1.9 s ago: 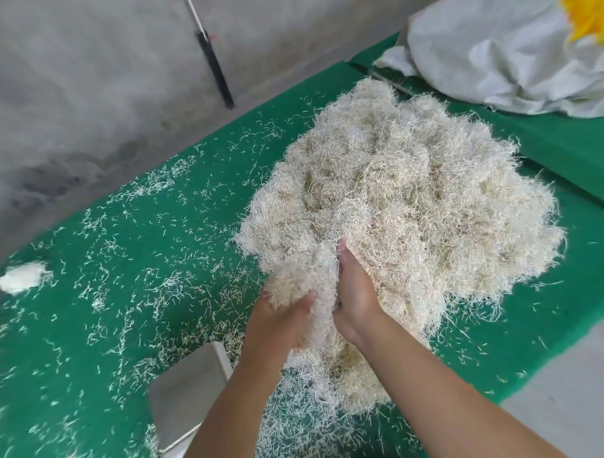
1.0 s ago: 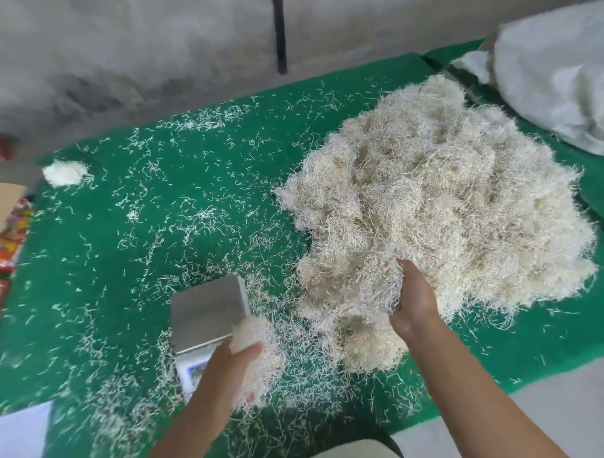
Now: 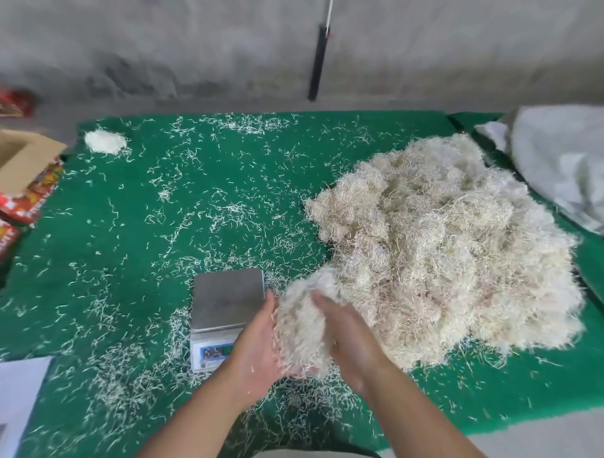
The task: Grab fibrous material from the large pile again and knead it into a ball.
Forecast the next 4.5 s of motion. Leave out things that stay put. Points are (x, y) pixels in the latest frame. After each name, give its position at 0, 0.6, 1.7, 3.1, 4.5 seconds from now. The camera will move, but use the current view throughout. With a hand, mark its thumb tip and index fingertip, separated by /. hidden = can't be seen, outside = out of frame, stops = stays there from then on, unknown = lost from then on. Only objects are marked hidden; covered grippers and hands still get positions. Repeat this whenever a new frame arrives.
clump of pale shredded fibers: (305, 323) (219, 342) (285, 252) (298, 182) (223, 298)
left hand: (279, 292)/(298, 300) (193, 327)/(216, 328) (281, 263)/(262, 209) (327, 197)/(300, 142) (204, 301)/(193, 285)
right hand: (312, 290)/(321, 289) (270, 339)/(265, 348) (274, 231)/(263, 217) (338, 111)/(297, 145) (333, 382)/(325, 390)

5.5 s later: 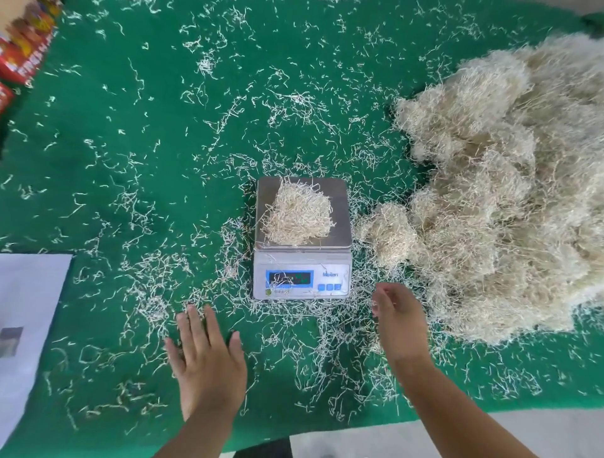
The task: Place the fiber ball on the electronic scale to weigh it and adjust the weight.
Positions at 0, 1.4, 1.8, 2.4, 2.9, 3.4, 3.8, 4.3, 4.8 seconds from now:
clump of pale shredded fibers: (298, 213) (298, 213) (288, 212) (342, 196) (362, 184) (430, 163) (554, 230) (383, 336) hidden
left hand: (228, 334)/(199, 311) (232, 334)/(201, 308) (232, 333)/(201, 309) (231, 334)/(201, 309) (258, 299)/(276, 291) (408, 178)/(356, 131) (510, 282)/(513, 254) (401, 339)/(392, 325) (492, 302)/(486, 286)
right hand: (380, 290)/(376, 286) (272, 287)/(260, 280) (280, 231)/(304, 187) (344, 207)/(384, 162) (363, 195)/(426, 134) (400, 192)/(479, 116) (581, 217)/outside outside outside

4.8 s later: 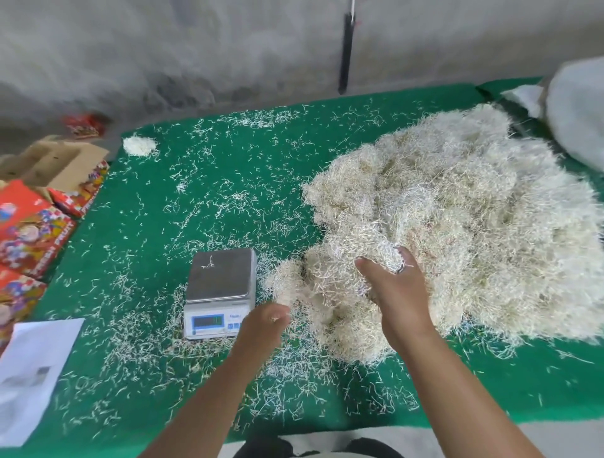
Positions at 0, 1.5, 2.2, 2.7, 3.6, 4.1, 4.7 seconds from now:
clump of pale shredded fibers: hidden (174, 241) (210, 267) (210, 267) (210, 267) (223, 274) (237, 347)
left hand: (288, 318)/(290, 308) (173, 237)/(174, 231) (169, 272)/(169, 266) (172, 305)/(180, 303) (241, 305)/(247, 287) (220, 290)/(222, 263) (214, 369)/(246, 323)
right hand: (359, 256)/(401, 236) (245, 325)/(260, 313) (243, 329)/(257, 318) (245, 332)/(254, 322) (260, 345)/(267, 337) (255, 347)/(261, 340) (255, 316)/(264, 319)

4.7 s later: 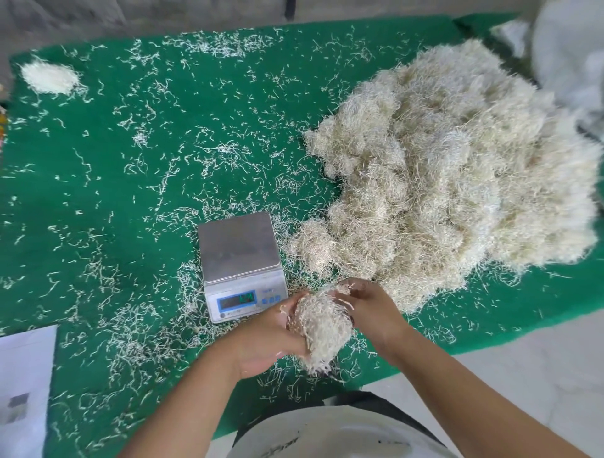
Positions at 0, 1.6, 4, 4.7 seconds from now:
clump of pale shredded fibers: (322, 329) (326, 244) (326, 241) (311, 293)
left hand: (308, 358)/(321, 300) (343, 232)/(329, 248) (347, 192)/(338, 196) (332, 292)/(298, 263)
right hand: (330, 290)/(335, 292) (341, 205)/(286, 229) (322, 165)/(301, 208) (317, 251)/(303, 266)

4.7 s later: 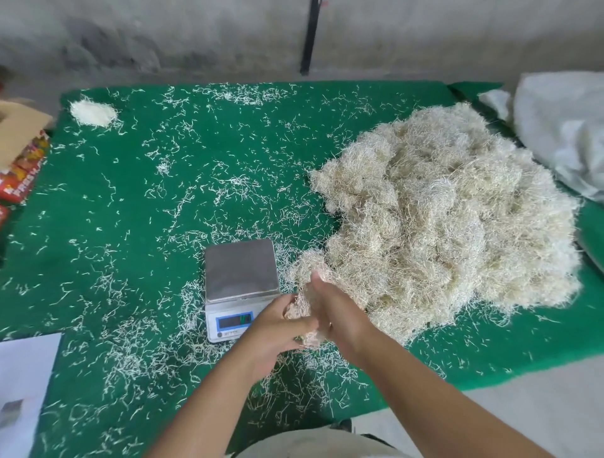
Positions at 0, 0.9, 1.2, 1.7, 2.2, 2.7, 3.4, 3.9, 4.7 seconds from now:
clump of pale shredded fibers: (305, 314) (241, 263) (241, 263) (241, 263) (243, 258) (294, 310) (248, 343) (253, 259) (237, 268)
left hand: (324, 311)/(295, 285) (212, 288)/(209, 281) (213, 308)/(213, 303) (214, 307)/(212, 301) (256, 274)/(229, 238) (295, 322)/(305, 286) (261, 325)/(244, 313) (250, 276)/(250, 248) (204, 282)/(208, 279)
right hand: (312, 273)/(299, 288) (329, 313)/(325, 312) (316, 309)/(311, 308) (321, 310)/(317, 311) (332, 328)/(328, 331) (328, 309)/(330, 308) (410, 276)/(412, 277) (350, 332)/(347, 331) (329, 333)/(326, 335)

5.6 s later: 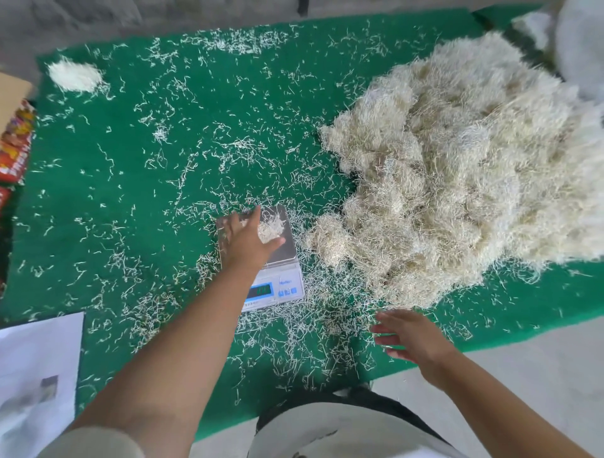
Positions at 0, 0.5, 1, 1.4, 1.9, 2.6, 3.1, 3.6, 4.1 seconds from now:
clump of pale shredded fibers: (267, 228) (318, 286) (365, 263) (343, 276) (336, 290) (269, 285) (304, 305) (294, 288) (252, 239)
left hand: (283, 239)/(258, 208) (314, 281)/(306, 286) (385, 282)/(384, 228) (331, 269)/(323, 208) (305, 267)/(332, 265) (250, 258)/(262, 246) (299, 266)/(302, 252) (300, 302)/(294, 270) (260, 247)/(243, 231)
right hand: (379, 317)/(375, 318) (369, 265)/(358, 270) (363, 216)/(311, 234) (354, 231)/(302, 249) (324, 231)/(314, 259) (291, 257)/(263, 271) (309, 250)/(293, 266) (300, 258)/(265, 277) (314, 267)/(297, 283)

